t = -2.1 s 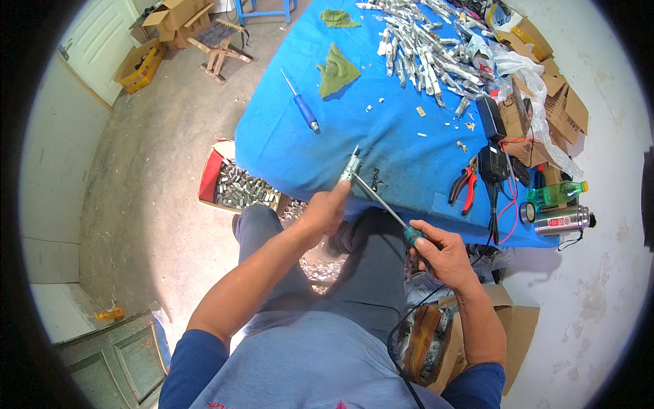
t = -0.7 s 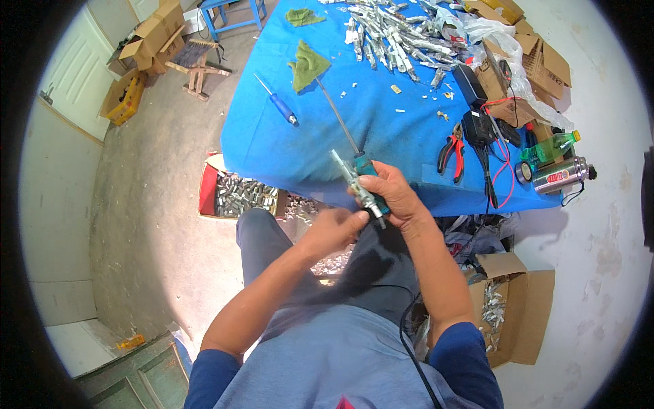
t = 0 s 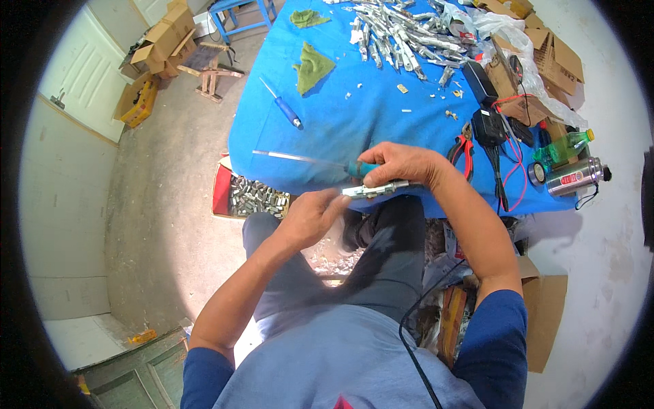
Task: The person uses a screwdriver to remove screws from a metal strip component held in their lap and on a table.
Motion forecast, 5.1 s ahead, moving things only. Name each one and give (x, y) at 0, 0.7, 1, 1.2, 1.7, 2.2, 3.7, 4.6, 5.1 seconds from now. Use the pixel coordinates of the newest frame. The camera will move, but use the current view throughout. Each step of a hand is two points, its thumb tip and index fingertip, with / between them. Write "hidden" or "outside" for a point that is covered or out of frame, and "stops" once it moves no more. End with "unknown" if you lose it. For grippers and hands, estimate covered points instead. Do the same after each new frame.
long screwdriver with teal handle: (348, 168) (435, 227) (427, 221) (428, 220) (427, 218) (428, 206) (429, 190) (425, 194) (422, 202)
silver-white metal strip component: (366, 191) (354, 168) (354, 167) (354, 167) (353, 165) (353, 166) (350, 166) stops
left hand: (347, 203)/(337, 205) (348, 179)/(337, 194) (348, 181)/(337, 193) (349, 181)/(338, 192) (349, 179)/(338, 190) (349, 179)/(338, 188) (345, 179)/(334, 190) (343, 178)/(331, 187) (342, 175)/(330, 185)
right hand: (367, 182)/(360, 181) (446, 247)/(440, 222) (438, 238)/(434, 214) (440, 236)/(435, 214) (440, 234)/(434, 211) (444, 219)/(434, 197) (446, 198)/(435, 186) (440, 205)/(429, 188) (434, 208)/(425, 196)

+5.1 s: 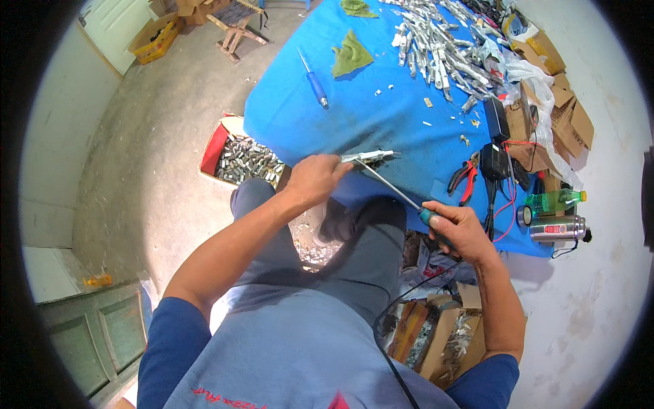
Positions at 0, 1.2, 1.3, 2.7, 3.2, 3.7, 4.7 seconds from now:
long screwdriver with teal handle: (423, 212) (423, 207) (423, 206) (446, 208) (385, 126) (397, 129) (390, 128)
silver-white metal strip component: (357, 157) (357, 156) (357, 156) (355, 155) (357, 162) (366, 161) (362, 170)
left hand: (352, 166)/(335, 173) (351, 166)/(334, 173) (351, 167)/(334, 174) (351, 167)/(336, 176) (353, 176)/(335, 184) (359, 174)/(353, 196) (364, 184)/(343, 195)
right hand: (433, 220)/(426, 207) (432, 220)/(426, 200) (432, 220)/(427, 201) (450, 220)/(448, 205) (375, 138)/(397, 136) (388, 148)/(395, 146) (383, 146)/(393, 145)

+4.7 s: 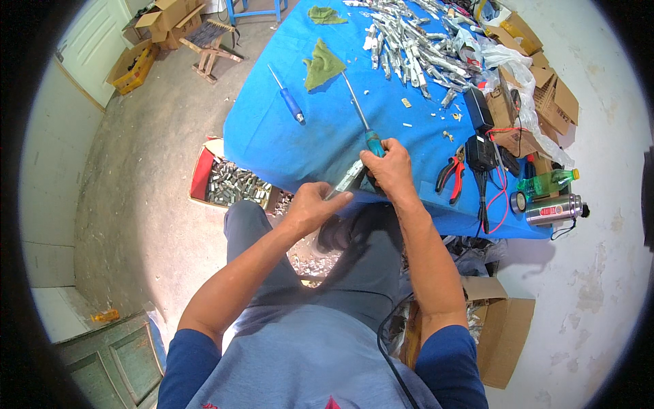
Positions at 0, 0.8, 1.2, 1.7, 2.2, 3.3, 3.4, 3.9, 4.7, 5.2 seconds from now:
long screwdriver with teal handle: (370, 134) (378, 138) (418, 202) (417, 239) (410, 242) (400, 239) (401, 239) (403, 239) (408, 236) (411, 233)
silver-white metal strip component: (347, 180) (350, 179) (348, 175) (353, 181) (351, 177) (349, 166) stops
left hand: (351, 195)/(331, 208) (352, 191)/(337, 204) (345, 186)/(333, 198) (337, 178)/(327, 198) (333, 171)/(322, 197) (334, 169)/(319, 196) (334, 169)/(320, 197) (340, 172)/(329, 197) stops
right hand: (365, 153)/(376, 150) (374, 156)/(378, 150) (427, 227)/(429, 202) (427, 259)/(427, 242) (421, 261)/(420, 243) (411, 260)/(411, 241) (412, 258)/(412, 240) (413, 259)/(415, 241) (424, 249)/(418, 235) (426, 249)/(424, 233)

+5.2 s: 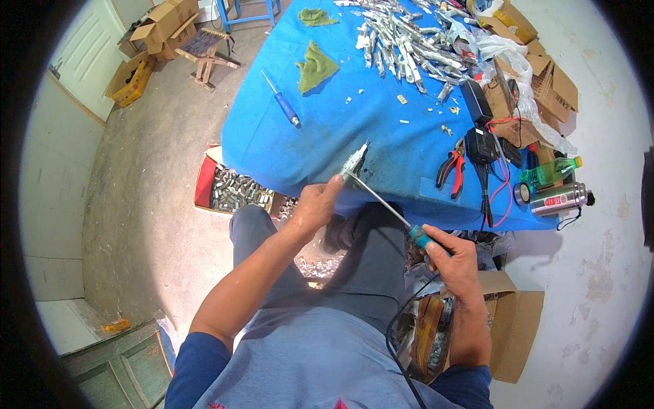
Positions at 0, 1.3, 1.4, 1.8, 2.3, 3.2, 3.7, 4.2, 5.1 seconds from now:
right hand: (428, 246)/(425, 229) (436, 243)/(431, 228) (435, 242)/(429, 228) (435, 240)/(428, 227) (435, 238)/(428, 226) (441, 241)/(435, 227) (438, 238)/(429, 227) (440, 236)/(431, 225) (435, 237)/(433, 221)

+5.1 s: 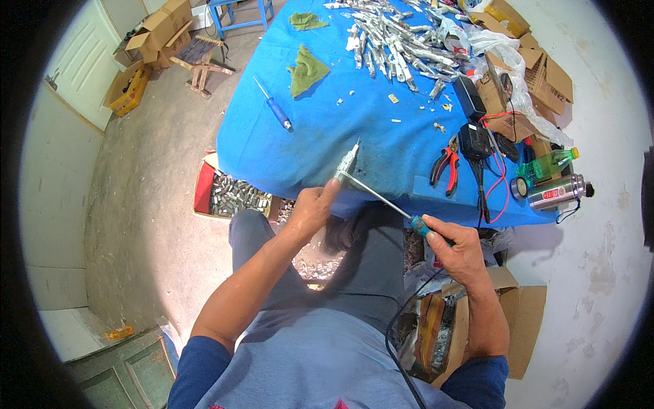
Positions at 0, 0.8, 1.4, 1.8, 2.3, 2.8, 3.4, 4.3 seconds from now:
left hand: (337, 179)/(334, 207) (336, 177)/(331, 205) (336, 178)/(334, 206) (337, 178)/(333, 206) (335, 180)/(327, 207) (324, 172)/(315, 200) (322, 169)/(311, 197) (321, 169)/(308, 196)
right hand: (430, 235)/(427, 219) (431, 234)/(425, 221) (426, 234)/(423, 218) (429, 227)/(425, 208) (426, 226)/(416, 218) (425, 231)/(422, 214) (423, 231)/(418, 215) (423, 230)/(415, 211)

